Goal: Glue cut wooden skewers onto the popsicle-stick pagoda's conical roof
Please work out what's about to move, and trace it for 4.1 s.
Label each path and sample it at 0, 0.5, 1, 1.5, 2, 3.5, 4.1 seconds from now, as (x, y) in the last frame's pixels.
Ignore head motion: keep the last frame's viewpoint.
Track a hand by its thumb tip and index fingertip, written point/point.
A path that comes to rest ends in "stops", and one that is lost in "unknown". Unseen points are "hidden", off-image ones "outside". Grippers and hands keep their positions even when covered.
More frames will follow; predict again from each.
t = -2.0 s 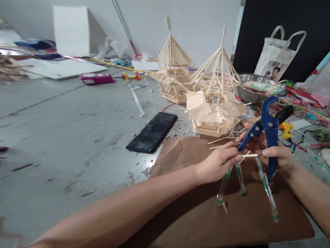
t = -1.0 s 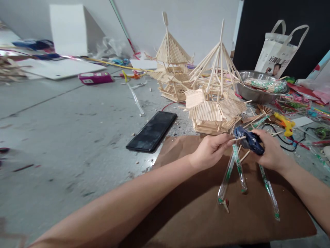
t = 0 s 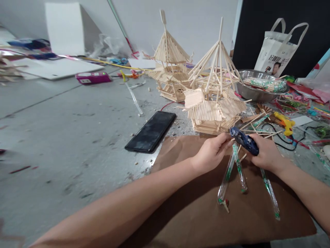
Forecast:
blue ratchet cutter: (245, 141) (243, 140) (244, 136) (245, 137) (245, 141) (244, 142) (253, 129)
left hand: (232, 143)/(233, 143) (232, 142)/(234, 143) (232, 141)/(233, 145) (230, 138)/(231, 144) (233, 143)/(233, 148) (232, 143)/(230, 149) (231, 138)/(231, 144)
right hand: (248, 151)/(245, 139) (247, 150)/(245, 142) (247, 145)/(247, 139) (248, 145)/(247, 133) (246, 149)/(245, 136) (248, 152)/(246, 142) (251, 139)/(252, 132)

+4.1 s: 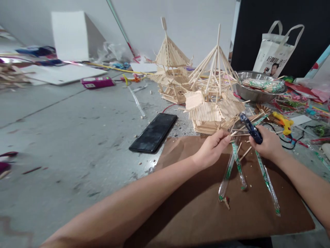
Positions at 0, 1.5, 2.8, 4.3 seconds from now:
blue ratchet cutter: (251, 129) (242, 148) stops
cut wooden skewer: (232, 134) (222, 74) (209, 77) (211, 79)
left hand: (230, 138)/(231, 143) (219, 88)/(223, 100) (213, 87)/(210, 100) (210, 98)/(212, 94)
right hand: (250, 138)/(251, 132) (216, 49)/(230, 70) (211, 70)/(214, 74) (210, 68)/(214, 76)

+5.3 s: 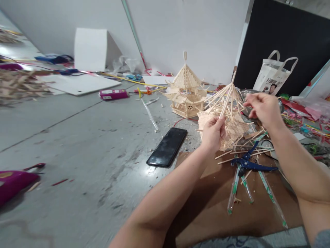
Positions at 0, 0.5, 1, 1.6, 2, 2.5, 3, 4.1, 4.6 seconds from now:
yellow hot glue gun: hidden (279, 139) (294, 132) (279, 94) (266, 93) (261, 91) stops
right hand: (248, 94)/(246, 103) (282, 138)/(286, 143) (292, 134)/(292, 138) (266, 111)/(268, 108) (255, 105)/(258, 108) (250, 103)/(260, 113) (249, 103)/(261, 113) (250, 104)/(258, 110) (250, 105)/(257, 108)

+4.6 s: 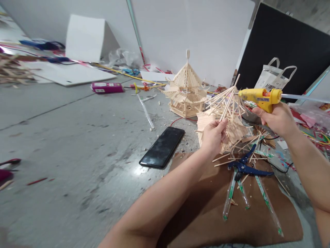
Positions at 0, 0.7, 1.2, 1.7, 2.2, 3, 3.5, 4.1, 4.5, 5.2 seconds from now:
yellow hot glue gun: (263, 98) (254, 112) (252, 113) (253, 112) (254, 109) (260, 104) (265, 97) stops
right hand: (252, 109)/(258, 113) (248, 123)/(250, 121) (246, 124)/(247, 119) (247, 124)/(249, 119) (247, 121)/(250, 118) (251, 116)/(253, 118) (253, 109)/(261, 116) (253, 106)/(261, 115) stops

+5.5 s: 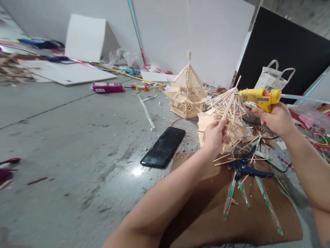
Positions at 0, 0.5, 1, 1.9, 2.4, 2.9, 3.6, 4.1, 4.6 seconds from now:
left hand: (227, 116)/(227, 124) (227, 116)/(226, 125) (227, 117)/(227, 125) (227, 117)/(227, 125) (226, 117)/(227, 125) (227, 116)/(227, 124) (227, 116)/(226, 124) (230, 123)/(226, 127) (228, 120)/(222, 129)

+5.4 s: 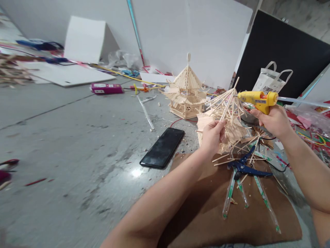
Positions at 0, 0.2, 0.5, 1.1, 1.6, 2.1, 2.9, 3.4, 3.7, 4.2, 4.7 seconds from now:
yellow hot glue gun: (261, 100) (262, 99) (262, 99) (261, 100) (265, 106) (283, 122) (272, 140) (274, 143) (273, 144) hidden hidden
wooden skewer: hidden hidden hidden hidden hidden hidden hidden hidden hidden (248, 143) (242, 129)
right hand: (251, 110)/(254, 113) (251, 110)/(255, 114) (250, 110)/(255, 113) (250, 110)/(256, 115) (254, 116)/(259, 122) (279, 128)/(274, 127) (270, 140)/(269, 144) (271, 140)/(270, 146) (271, 141)/(270, 149) (264, 141)/(261, 139) (240, 120)/(242, 126)

